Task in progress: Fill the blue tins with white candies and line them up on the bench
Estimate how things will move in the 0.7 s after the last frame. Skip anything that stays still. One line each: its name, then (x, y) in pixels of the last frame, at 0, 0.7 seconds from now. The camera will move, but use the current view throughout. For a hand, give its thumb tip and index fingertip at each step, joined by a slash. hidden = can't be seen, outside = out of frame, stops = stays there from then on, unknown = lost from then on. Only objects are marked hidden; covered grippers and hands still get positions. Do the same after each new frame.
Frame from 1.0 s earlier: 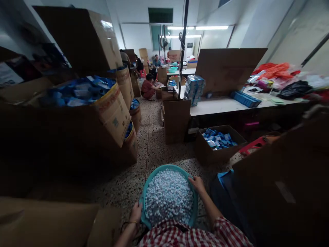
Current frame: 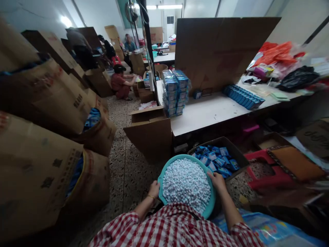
teal basin of white candies: (187, 186) (200, 161)
left hand: (158, 183)/(160, 185) (177, 161)/(178, 164)

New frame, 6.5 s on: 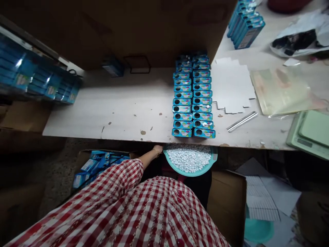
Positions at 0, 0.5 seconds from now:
teal basin of white candies: (190, 158) (193, 149)
left hand: (167, 142)/(166, 142) (112, 146)/(117, 147)

